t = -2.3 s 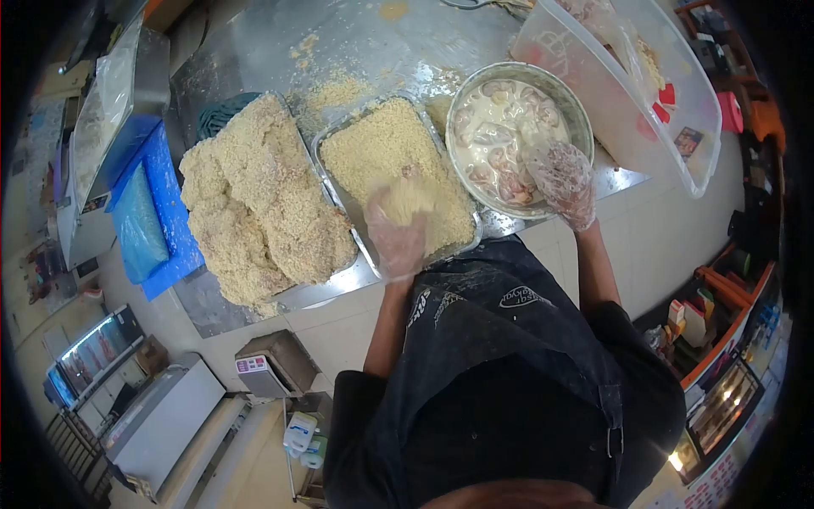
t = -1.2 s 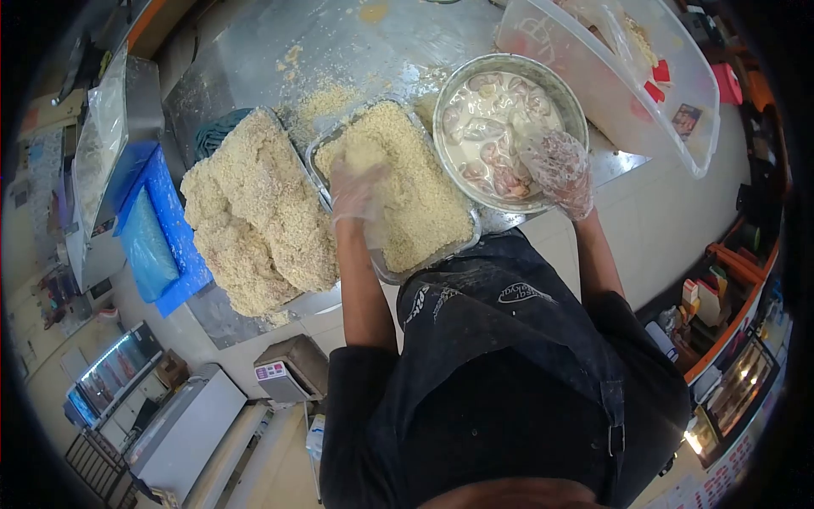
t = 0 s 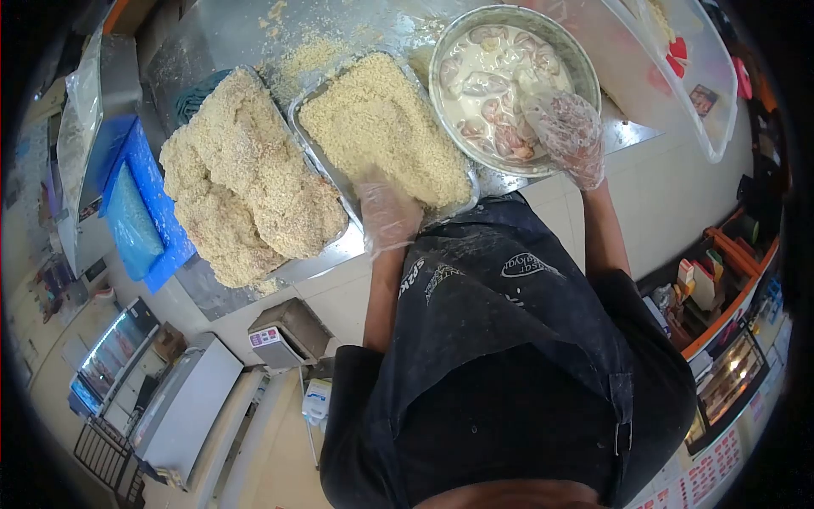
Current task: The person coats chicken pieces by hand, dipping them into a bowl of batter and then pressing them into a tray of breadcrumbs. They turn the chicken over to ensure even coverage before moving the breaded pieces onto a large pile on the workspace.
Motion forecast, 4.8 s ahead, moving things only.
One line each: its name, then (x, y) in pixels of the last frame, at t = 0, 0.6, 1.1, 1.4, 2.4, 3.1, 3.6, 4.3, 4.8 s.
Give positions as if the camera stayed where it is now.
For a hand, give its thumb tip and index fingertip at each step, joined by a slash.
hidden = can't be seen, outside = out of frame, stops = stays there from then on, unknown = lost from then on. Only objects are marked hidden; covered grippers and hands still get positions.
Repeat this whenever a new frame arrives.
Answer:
chicken piece: hidden (394, 130) (395, 125) (324, 131) hidden hidden hidden hidden hidden
chicken piece: hidden hidden hidden hidden hidden (474, 85) (500, 107) (488, 70) (592, 57)
left hand: (408, 189)/(371, 165) (415, 132)/(379, 101) (418, 137)/(376, 118) (339, 137)/(310, 120) (544, 224)/(530, 184) (456, 235)/(461, 222) (388, 197)/(380, 178) (416, 145)/(405, 120) (397, 205)/(372, 179)
right hand: (543, 138)/(543, 116) (543, 138)/(540, 116) (545, 137)/(542, 115) (546, 138)/(544, 113) (522, 157)/(518, 123) (481, 107)/(477, 89) (489, 138)/(487, 109) (489, 97)/(474, 66) (580, 98)/(548, 73)

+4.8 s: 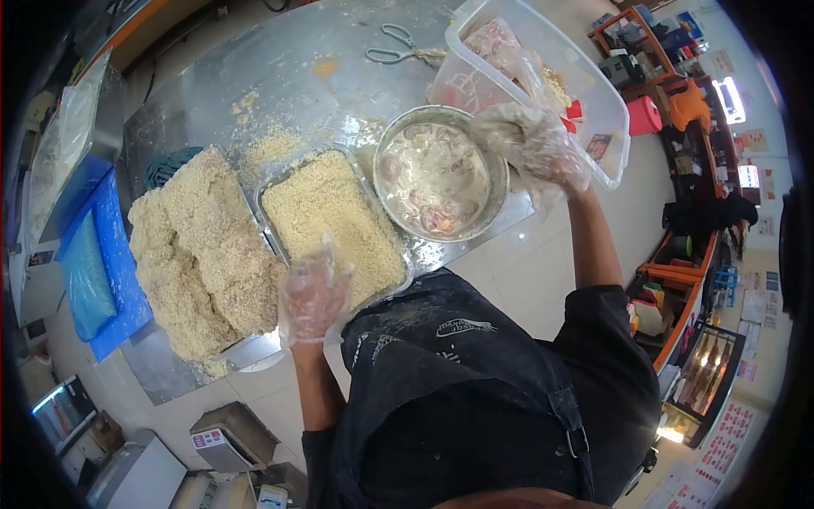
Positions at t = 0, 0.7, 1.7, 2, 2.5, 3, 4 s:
chicken piece: (492, 132) (322, 226) (328, 208) (337, 210) (334, 258) (327, 240) hidden
left hand: (348, 274)/(327, 252) (360, 265)/(305, 246) (349, 229)/(327, 187) (338, 221)/(315, 176) (370, 279)/(333, 272) (334, 242)/(314, 231) (381, 264)/(375, 250)
right hand: (486, 164)/(463, 151) (351, 240)/(337, 231) (447, 214)/(447, 207) (445, 210)/(446, 204) (444, 212)/(443, 206) (443, 212)/(443, 206) (447, 208)/(449, 199)

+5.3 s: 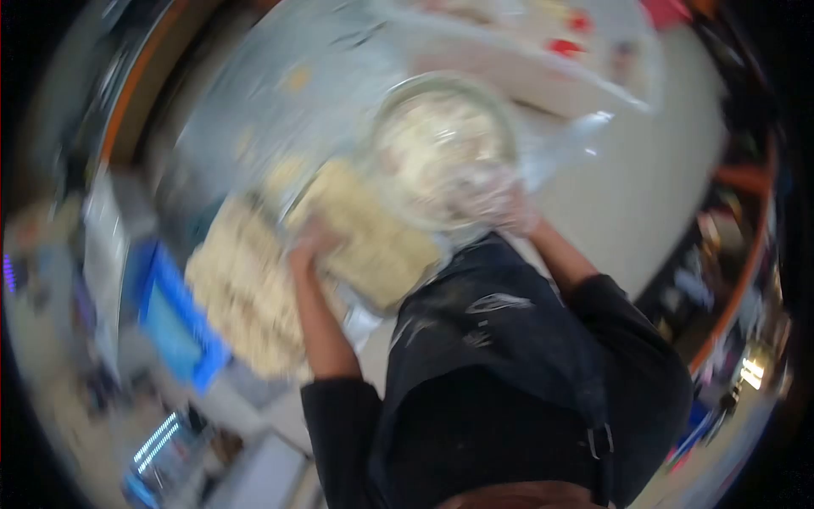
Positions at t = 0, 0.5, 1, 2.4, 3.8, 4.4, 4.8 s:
chicken piece: hidden (316, 236) (340, 243) (300, 292) hidden hidden hidden
chicken piece: hidden hidden hidden hidden (448, 122) (416, 156) (425, 153)
left hand: (343, 241)/(321, 214) (352, 268)/(321, 229) (378, 271)/(335, 273) (308, 287)/(281, 280) (322, 335)/(311, 329) (357, 302)/(340, 282) (384, 208)/(354, 185)
right hand: (462, 200)/(453, 179) (457, 193)/(453, 178) (458, 191)/(453, 180) (462, 184)/(456, 174) (460, 123)/(441, 109) (431, 170)/(426, 160) (448, 140)/(431, 116)

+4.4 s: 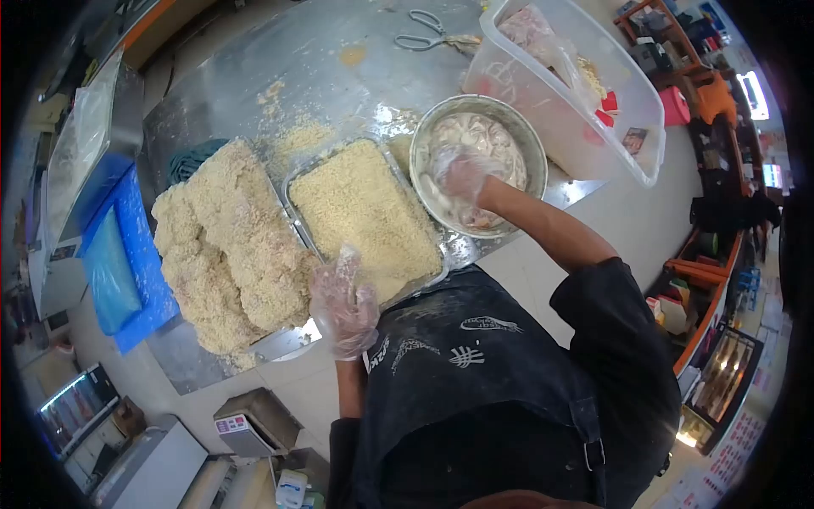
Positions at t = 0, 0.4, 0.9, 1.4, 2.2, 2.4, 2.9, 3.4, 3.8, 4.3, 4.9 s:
chicken piece: (448, 165) (464, 163) (501, 134) (373, 164) (374, 227) (374, 236) (342, 201) (337, 193) (356, 218) hidden hidden
left hand: (366, 283)/(356, 255) (414, 199)/(392, 167) (379, 236)/(367, 209) (401, 283)/(350, 253) (394, 260)/(356, 237) (390, 246)/(366, 227) (363, 198)/(330, 185) (392, 230)/(365, 193) (375, 232)/(339, 210) (370, 243)/(369, 248) (386, 219)/(340, 186)
right hand: (458, 182)/(454, 172) (491, 158)/(479, 134) (530, 155)/(522, 125) (389, 167)/(359, 169) (501, 208)/(497, 190) stops

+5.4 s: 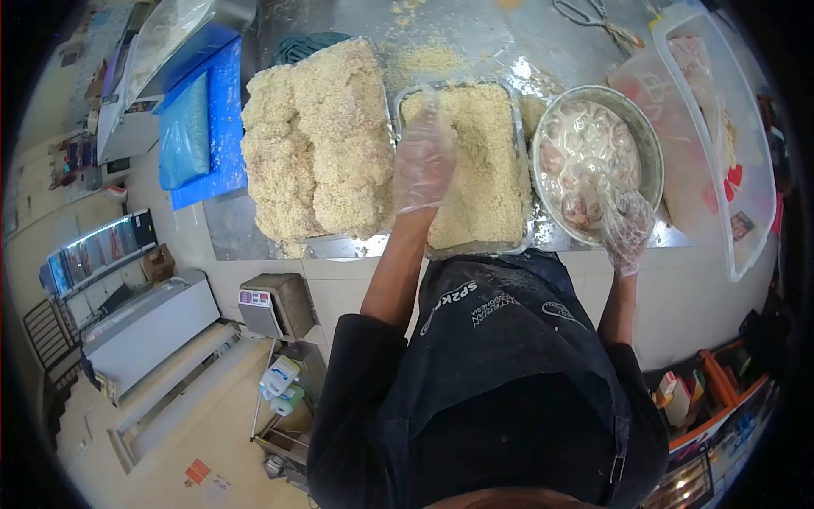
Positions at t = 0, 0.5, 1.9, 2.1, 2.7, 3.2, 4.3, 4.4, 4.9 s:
chicken piece: (440, 137) (306, 146) hidden hidden hidden hidden hidden hidden hidden
chicken piece: hidden hidden (572, 150) (568, 145) (623, 156) (617, 145) (482, 179) (482, 179) (473, 145)
left hand: (449, 130)/(441, 103) (312, 150)/(302, 125) (350, 204)/(316, 181) (353, 219)/(317, 193) (526, 143)/(511, 118) (489, 243)/(483, 197) (502, 224)/(450, 174) (488, 233)/(448, 187) (498, 150)/(470, 131)
right hand: (607, 215)/(619, 196) (591, 185)/(595, 151) (569, 160)/(569, 134) (562, 157)/(560, 138) (642, 177)/(643, 147) (635, 173)/(638, 131) (607, 218)/(613, 199) (607, 221)/(610, 204) (604, 222)/(606, 204)

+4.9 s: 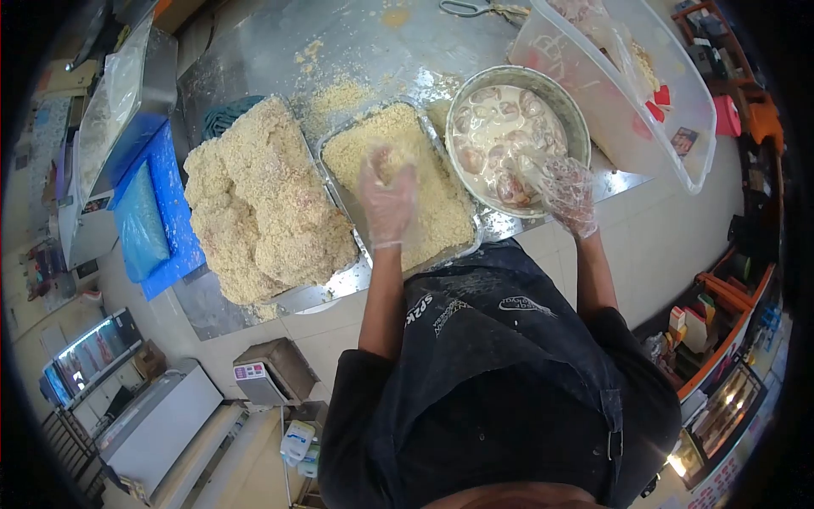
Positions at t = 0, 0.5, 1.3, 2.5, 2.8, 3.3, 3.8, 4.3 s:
chicken piece: (392, 164) (370, 163) hidden (369, 136) (387, 136) (360, 170) (244, 226) hidden
left hand: (413, 161)/(386, 153) (386, 169)/(365, 153) (413, 191)/(365, 168) (397, 152)/(388, 117) (389, 144)/(394, 138) (374, 176)/(368, 157) (256, 223)/(235, 208) (258, 228)/(222, 228)
right hand: (543, 192)/(539, 174) (536, 190)/(537, 165) (541, 191)/(541, 168) (541, 185)/(541, 175) (544, 184)/(543, 170) (547, 179)/(544, 166) (531, 166)/(523, 154) (486, 168)/(466, 149)

